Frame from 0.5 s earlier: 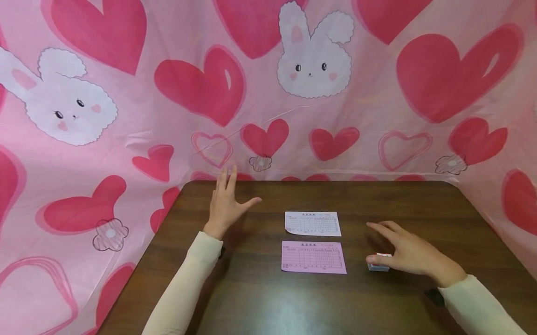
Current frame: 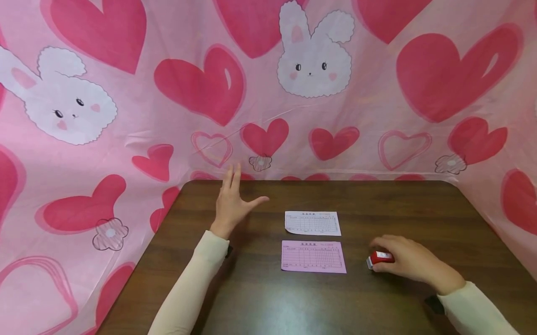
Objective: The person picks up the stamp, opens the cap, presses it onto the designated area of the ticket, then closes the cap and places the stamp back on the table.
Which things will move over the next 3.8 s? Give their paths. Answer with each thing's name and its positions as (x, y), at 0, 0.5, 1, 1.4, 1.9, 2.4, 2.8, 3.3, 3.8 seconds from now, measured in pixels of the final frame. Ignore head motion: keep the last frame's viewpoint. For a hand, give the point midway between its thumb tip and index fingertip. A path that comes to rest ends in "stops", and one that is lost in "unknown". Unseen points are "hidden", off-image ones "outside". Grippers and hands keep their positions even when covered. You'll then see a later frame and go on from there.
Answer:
red and gray stamp: (380, 260) (377, 256) (364, 239) (350, 224) (344, 216) (341, 210) (339, 211) (339, 213) (336, 215)
pale gray stamp cap: (370, 261) (363, 254) (355, 247) (339, 232) (333, 221) (327, 215) (325, 216) stops
left hand: (252, 181) (262, 183) (274, 187) (293, 197) (311, 207) (330, 217) (331, 219) (330, 220) (327, 221)
right hand: (373, 263) (374, 266) (360, 246) (344, 231) (341, 220) (338, 213) (334, 213) (334, 215) (331, 216)

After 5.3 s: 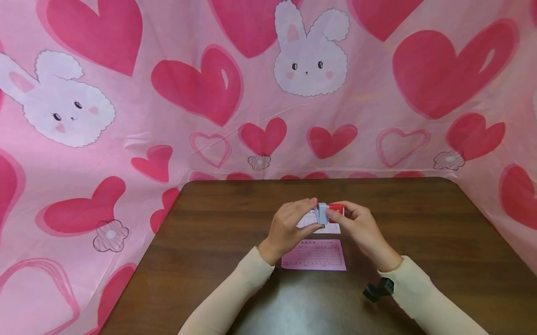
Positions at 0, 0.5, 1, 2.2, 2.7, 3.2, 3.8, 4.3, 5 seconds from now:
red and gray stamp: (333, 210) (337, 211) (348, 213) (360, 213) stops
pale gray stamp cap: (317, 213) (300, 210) (268, 207) (229, 200) (230, 207) (233, 214) (231, 221) (232, 225) (231, 227)
left hand: (321, 217) (303, 213) (270, 208) (230, 201) (231, 208) (234, 216) (232, 226) (233, 230) (238, 213)
right hand: (329, 211) (334, 211) (345, 212) (358, 212) (359, 213) (358, 214) stops

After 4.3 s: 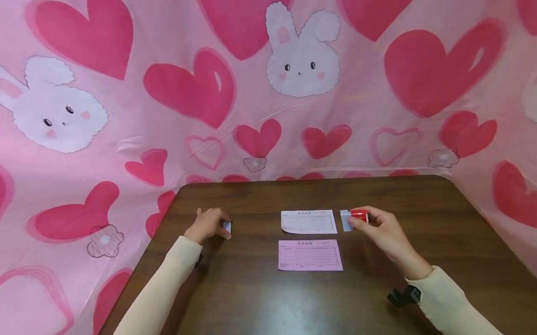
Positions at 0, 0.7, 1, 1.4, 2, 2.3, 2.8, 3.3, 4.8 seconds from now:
left hand: (230, 232) (233, 215) (233, 207) (236, 207) unknown

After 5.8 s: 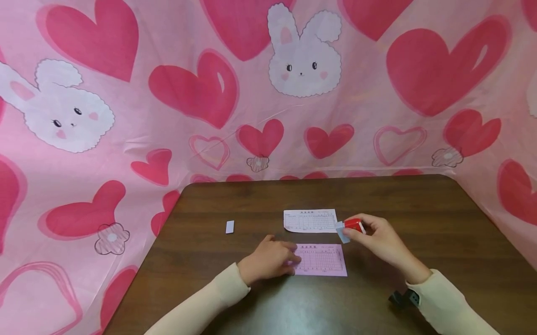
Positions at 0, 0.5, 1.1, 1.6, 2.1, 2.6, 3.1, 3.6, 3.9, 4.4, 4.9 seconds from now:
red and gray stamp: (350, 227) (339, 261) (338, 277) stops
pink paper ticket: (314, 260) (315, 269) (315, 274) stops
left hand: (298, 270) (298, 282) stops
right hand: (346, 231) (331, 269) (329, 289) (331, 291) (333, 292) (332, 292) (334, 294) (335, 296) (333, 293) stops

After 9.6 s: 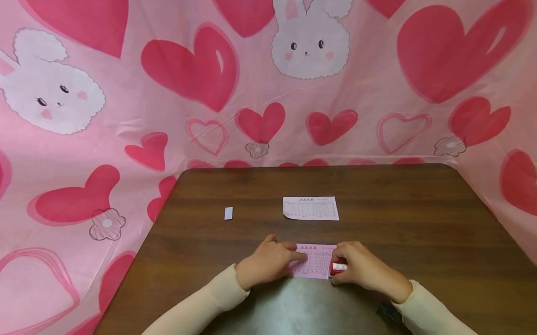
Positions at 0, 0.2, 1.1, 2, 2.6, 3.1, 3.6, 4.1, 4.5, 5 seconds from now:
red and gray stamp: (338, 268) (339, 268) (338, 269) (345, 251) (345, 251) (346, 250) (348, 248) (349, 248) (350, 247) (351, 243)
pink paper ticket: (314, 262) (314, 262) (314, 262) (314, 262) (308, 260) (282, 258) (242, 251) (235, 250) stops
left hand: (300, 272) (299, 273) (298, 272) (298, 273) (292, 271) (266, 268) (227, 263) (219, 263) (220, 262) (228, 245)
right hand: (333, 280) (333, 280) (332, 279) (338, 261) (337, 262) (339, 259) (341, 258) (342, 258) (342, 257) (344, 253)

